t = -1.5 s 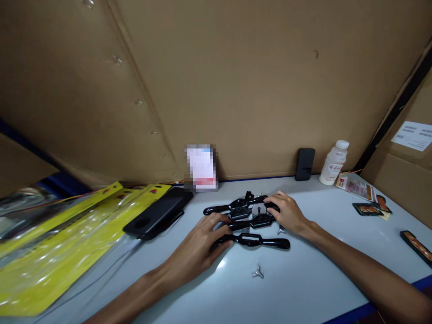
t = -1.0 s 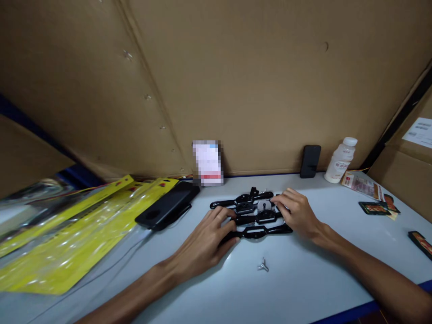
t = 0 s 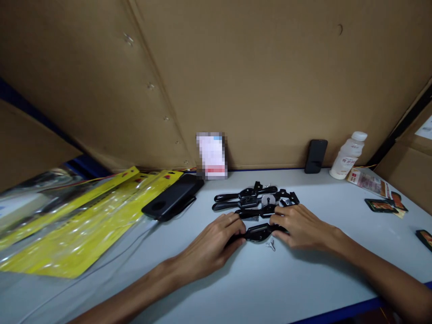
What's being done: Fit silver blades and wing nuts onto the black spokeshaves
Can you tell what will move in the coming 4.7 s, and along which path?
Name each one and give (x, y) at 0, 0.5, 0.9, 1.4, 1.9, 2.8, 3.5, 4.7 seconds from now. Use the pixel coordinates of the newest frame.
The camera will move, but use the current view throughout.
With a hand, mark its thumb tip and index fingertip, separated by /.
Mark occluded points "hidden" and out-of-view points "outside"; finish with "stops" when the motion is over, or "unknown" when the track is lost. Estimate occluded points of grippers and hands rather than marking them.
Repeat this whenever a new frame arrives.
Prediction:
black spokeshave: (259, 233) (258, 234) (258, 234) (258, 234) (257, 234) (277, 267) (267, 243) (269, 247)
silver wing nut: (271, 245) (271, 245) (271, 245) (271, 245) (271, 245) (277, 244) hidden (286, 221)
left hand: (242, 236)/(242, 241) (242, 236)/(252, 232) (241, 236)/(250, 234) (240, 235)/(243, 240) (241, 235)/(242, 240) (250, 263)/(268, 250) (248, 247)/(254, 250) (248, 247)/(249, 251)
right hand: (275, 231)/(273, 230) (273, 235)/(272, 234) (271, 236)/(275, 238) (294, 194)/(296, 202) (301, 192)/(298, 195) (279, 247)/(277, 240) (275, 200)/(273, 194) (273, 200)/(272, 193)

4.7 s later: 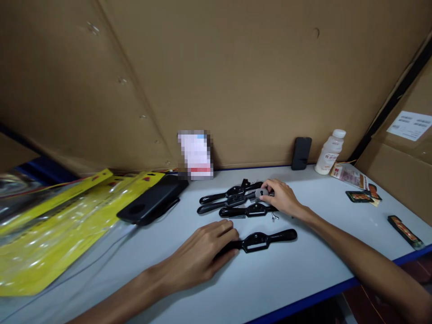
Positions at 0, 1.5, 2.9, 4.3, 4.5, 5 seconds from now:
silver slotted blade: (261, 193) (258, 214) (252, 237) (252, 242) stops
left hand: (235, 244)/(236, 248) (234, 249)/(229, 254) stops
right hand: (261, 197)/(260, 191) (257, 209)/(263, 208) (254, 231)/(253, 237) (289, 208)/(280, 214) (288, 215)/(275, 223) (286, 209)/(286, 215)

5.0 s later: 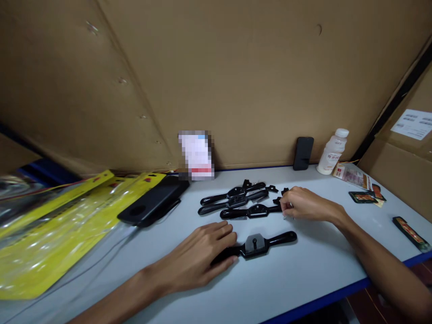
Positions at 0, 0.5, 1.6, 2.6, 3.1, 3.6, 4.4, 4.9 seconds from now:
silver wing nut: (281, 217) (281, 217) (285, 213) (256, 240) (256, 237) (254, 236) (254, 239) (255, 240)
black cap plate: (277, 202) (278, 201) (253, 245) stops
left hand: (234, 254)/(231, 253) (235, 252)/(228, 254) (235, 253)/(229, 253) (236, 253)/(240, 254) (237, 251)/(243, 251) (237, 250)/(244, 251) (237, 251)/(245, 249) (238, 251)/(246, 247)
right hand: (288, 210)/(288, 217) (281, 203)/(280, 201) (293, 215)/(283, 218) (263, 242)/(256, 247) (260, 240)/(252, 243) (256, 240)/(252, 241) (254, 239)/(246, 246) (253, 243)/(259, 250)

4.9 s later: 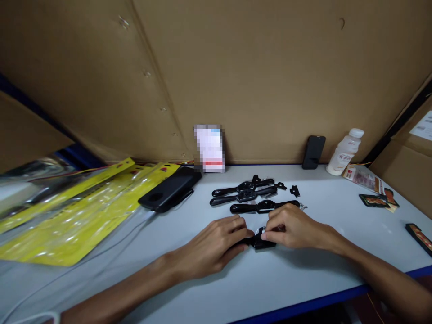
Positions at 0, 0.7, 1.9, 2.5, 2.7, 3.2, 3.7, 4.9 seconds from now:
right hand: (261, 237)/(267, 244) (266, 221)/(277, 236) (275, 245)/(273, 233) (280, 237)/(273, 235) (277, 235)/(271, 239) (276, 236)/(271, 240) (275, 240)/(267, 246) (264, 234)/(265, 233)

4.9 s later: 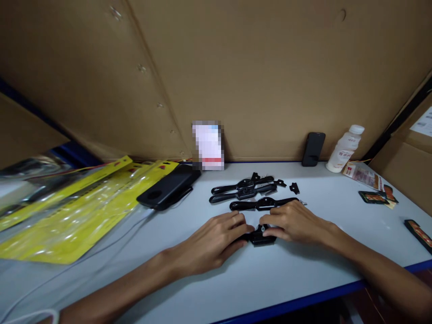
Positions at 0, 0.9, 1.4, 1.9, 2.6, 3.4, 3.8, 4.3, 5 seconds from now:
black spokeshave: (263, 237) (263, 239) (263, 238) (253, 210) (264, 204) stops
black spokeshave: (266, 204) (266, 204) (268, 205) (263, 233) (259, 228) (260, 229) stops
silver wing nut: (263, 229) (262, 232) (262, 232) (250, 205) (264, 199) stops
black cap plate: (262, 235) (262, 235) (262, 235) (252, 209) (264, 203) stops
left hand: (246, 239)/(255, 234) (244, 239)/(254, 236) (245, 239)/(255, 237) (237, 213)/(242, 211) (243, 226)/(250, 225) (242, 231)/(248, 231) (244, 231)/(247, 229) (241, 231)/(249, 231) (239, 232)/(248, 233)
right hand: (265, 231)/(265, 230) (281, 203)/(281, 202) (283, 208)/(282, 209) (281, 231)/(281, 230) (301, 200)/(302, 202) (295, 192)/(290, 185) (288, 198)/(286, 193) (276, 198)/(278, 200) (286, 189)/(282, 187)

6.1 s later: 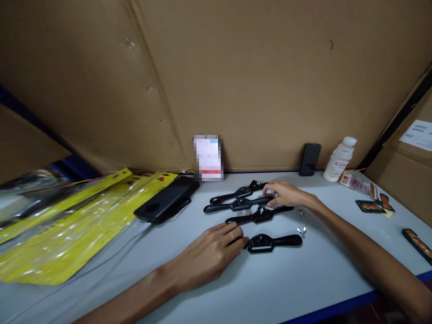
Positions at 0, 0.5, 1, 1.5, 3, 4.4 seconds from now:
black spokeshave: (242, 204) (242, 203) (264, 197) (255, 200) stops
silver slotted blade: hidden hidden (272, 197) (285, 198) (259, 240) (261, 240)
black cap plate: hidden hidden hidden hidden (295, 198) (267, 228)
right hand: (268, 205)/(263, 196) (268, 204)/(265, 195) (299, 192)/(288, 189) (287, 193)/(278, 191) (262, 233)/(261, 239) (268, 223)/(270, 226)

